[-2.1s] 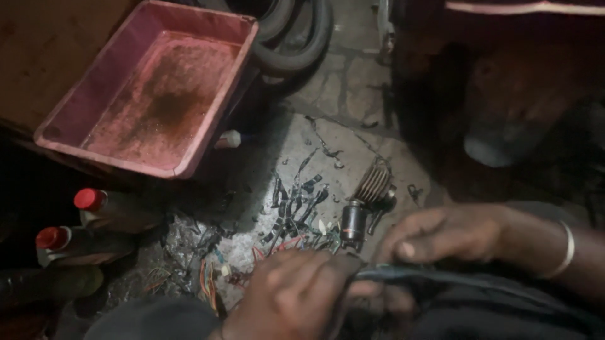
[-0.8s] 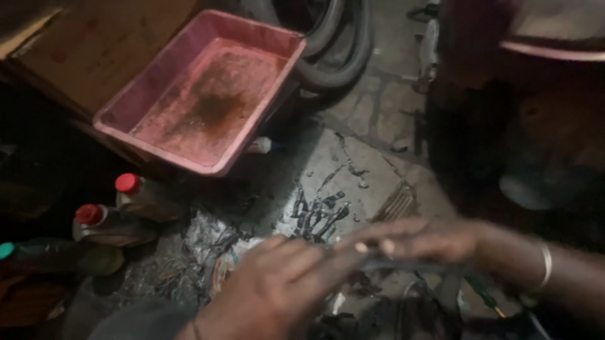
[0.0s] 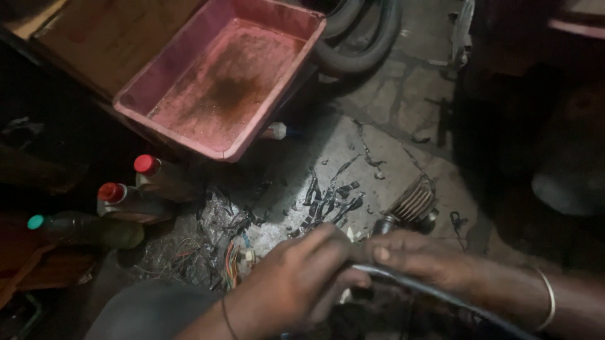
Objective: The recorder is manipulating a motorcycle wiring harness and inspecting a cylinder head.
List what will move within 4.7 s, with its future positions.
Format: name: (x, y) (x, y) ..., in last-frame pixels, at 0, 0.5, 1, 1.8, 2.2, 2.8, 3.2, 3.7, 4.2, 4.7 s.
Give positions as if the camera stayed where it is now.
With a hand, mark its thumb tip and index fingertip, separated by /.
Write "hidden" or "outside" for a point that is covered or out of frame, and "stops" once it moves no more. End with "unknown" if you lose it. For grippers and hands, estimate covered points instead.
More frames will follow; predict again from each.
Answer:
black taped motorcycle wiring harness: (397, 277) (398, 216) (402, 276) (392, 286) (382, 289) (382, 282) (386, 273) (375, 269) (365, 266) (391, 271)
left hand: (360, 286)/(355, 263) (333, 228)/(322, 234) (353, 281)/(365, 258) (341, 294)/(344, 286) (347, 317)/(352, 300) (372, 296)/(374, 278) (363, 292)/(357, 298) (337, 258)/(343, 274) (312, 271)/(313, 286) (370, 291)/(369, 268)
right hand: (379, 251)/(375, 284) (414, 290)/(391, 258) (485, 278)/(424, 238) (412, 248)/(397, 222) (409, 305)/(384, 294) (426, 288)/(403, 257) (427, 293)/(411, 268) (420, 280)/(412, 260) (417, 283)/(401, 269) (412, 286)/(387, 258)

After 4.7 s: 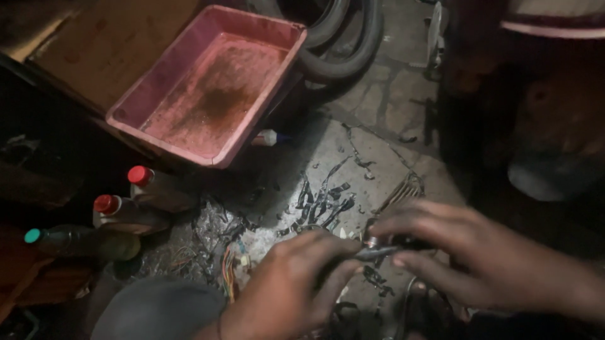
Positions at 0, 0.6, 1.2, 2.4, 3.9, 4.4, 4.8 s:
black taped motorcycle wiring harness: (376, 253) (370, 248) (375, 253) (377, 269) (398, 312) (389, 266) (370, 253)
left hand: (357, 271)/(355, 252) (353, 259)/(347, 248) (343, 275)/(345, 261) (346, 278)/(356, 260) (360, 318)/(363, 302) (349, 276)/(353, 264) (359, 259)/(356, 257)
right hand: (396, 266)/(374, 244) (384, 249)/(385, 238) (399, 255)/(375, 235) (420, 283)/(392, 259) (393, 292)/(387, 289) (443, 200)/(431, 181) (395, 280)/(377, 257)

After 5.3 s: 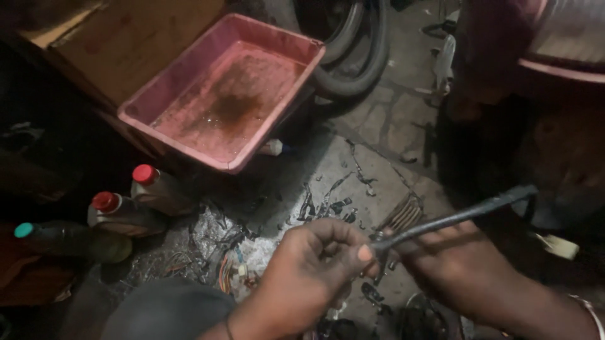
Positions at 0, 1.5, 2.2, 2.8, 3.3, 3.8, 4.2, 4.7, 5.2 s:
black taped motorcycle wiring harness: (402, 236) (415, 209) (418, 209) (411, 224) (398, 229) (410, 228) (413, 230) (395, 250) (396, 243)
left hand: (369, 255)/(368, 253) (399, 234)/(401, 215) (406, 235)/(402, 219) (406, 250)/(403, 240) (394, 256)/(399, 244) (396, 246)/(397, 240) (378, 251)/(390, 232) (374, 280)/(379, 260) (373, 265)/(382, 245)
right hand: (416, 267)/(398, 251) (411, 222)/(403, 226) (416, 222)/(406, 227) (428, 249)/(433, 216) (418, 251)/(404, 217) (421, 245)/(424, 224) (440, 229)/(444, 203) (408, 263)/(394, 251) (405, 260)/(408, 238)

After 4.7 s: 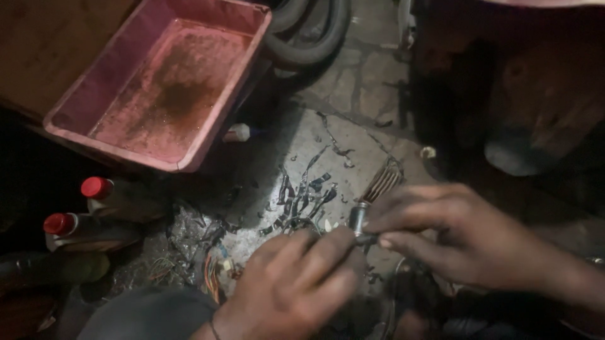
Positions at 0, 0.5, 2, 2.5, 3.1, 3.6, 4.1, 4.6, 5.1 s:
black taped motorcycle wiring harness: (369, 240) (369, 232) (375, 245) (384, 259) (379, 264) (375, 262) (363, 276) (370, 297) (371, 288)
left hand: (348, 278)/(351, 256) (345, 263)/(351, 239) (360, 280)/(367, 254) (354, 302)/(369, 279) (351, 295)/(366, 277) (348, 292)/(355, 277) (347, 324)/(348, 304) (338, 310)/(344, 294) (340, 304)/(343, 290)
right hand: (385, 252)/(370, 240) (383, 247)/(383, 223) (391, 260)/(381, 237) (398, 264)/(388, 254) (389, 273)/(387, 254) (388, 277)/(389, 255) (380, 307)/(368, 302) (379, 292)/(382, 301) (372, 279)/(373, 298)

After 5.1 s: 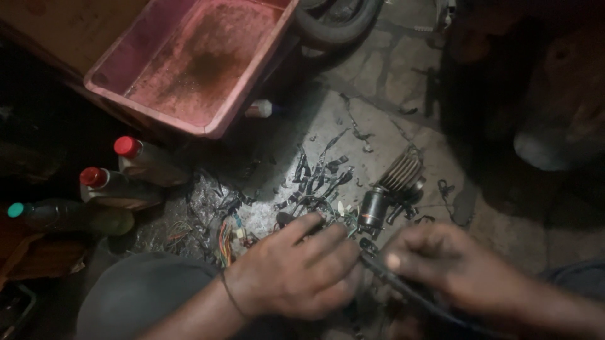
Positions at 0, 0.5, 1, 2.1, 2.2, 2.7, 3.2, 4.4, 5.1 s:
black taped motorcycle wiring harness: (383, 272) (386, 283) (370, 179) (369, 179) (370, 179) (374, 185) (379, 189) (365, 199) (368, 203)
left hand: (351, 282)/(355, 269) (352, 281)/(355, 268) (334, 204)/(341, 193) (358, 195)/(356, 186) (357, 192)/(356, 185) (365, 207)/(358, 198) (374, 230)/(374, 210) (359, 247)/(367, 207) (352, 244)/(364, 211)
right hand: (384, 264)/(383, 282) (374, 287)/(374, 299) (485, 151)/(499, 93) (382, 187)/(378, 189) (379, 190)/(374, 190) (377, 191)/(374, 199) (389, 192)/(384, 201) (384, 185)/(370, 195) (375, 210)/(369, 212)

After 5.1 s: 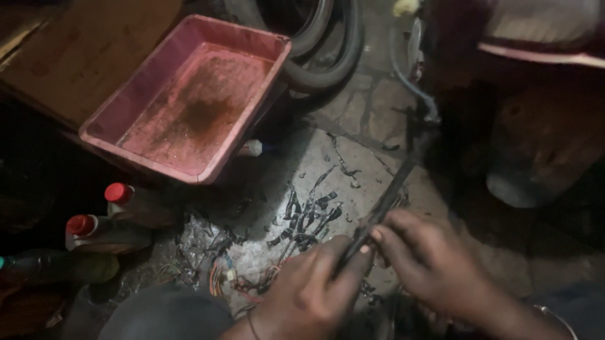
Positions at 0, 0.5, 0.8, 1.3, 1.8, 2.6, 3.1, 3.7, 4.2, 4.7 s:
black taped motorcycle wiring harness: (364, 234) (371, 234) (373, 235) (359, 237) (351, 238) (349, 246) (352, 239) (357, 242) (444, 251) (400, 233)
left hand: (352, 274)/(362, 243) (377, 273)/(366, 214) (372, 288)/(374, 216) (358, 251)/(354, 235) (344, 249)/(334, 251) (346, 253)/(335, 251) (344, 242)/(342, 231) (345, 238)/(338, 240) (305, 215)/(305, 214) (346, 231)/(349, 202)
right hand: (371, 240)/(365, 242) (380, 231)/(377, 230) (377, 229)/(366, 244) (368, 241)/(358, 238) (359, 256)/(358, 246) (359, 259)/(356, 247) (364, 252)/(356, 243) (363, 241)/(351, 243) (445, 173)/(423, 184) (405, 205)/(392, 210)

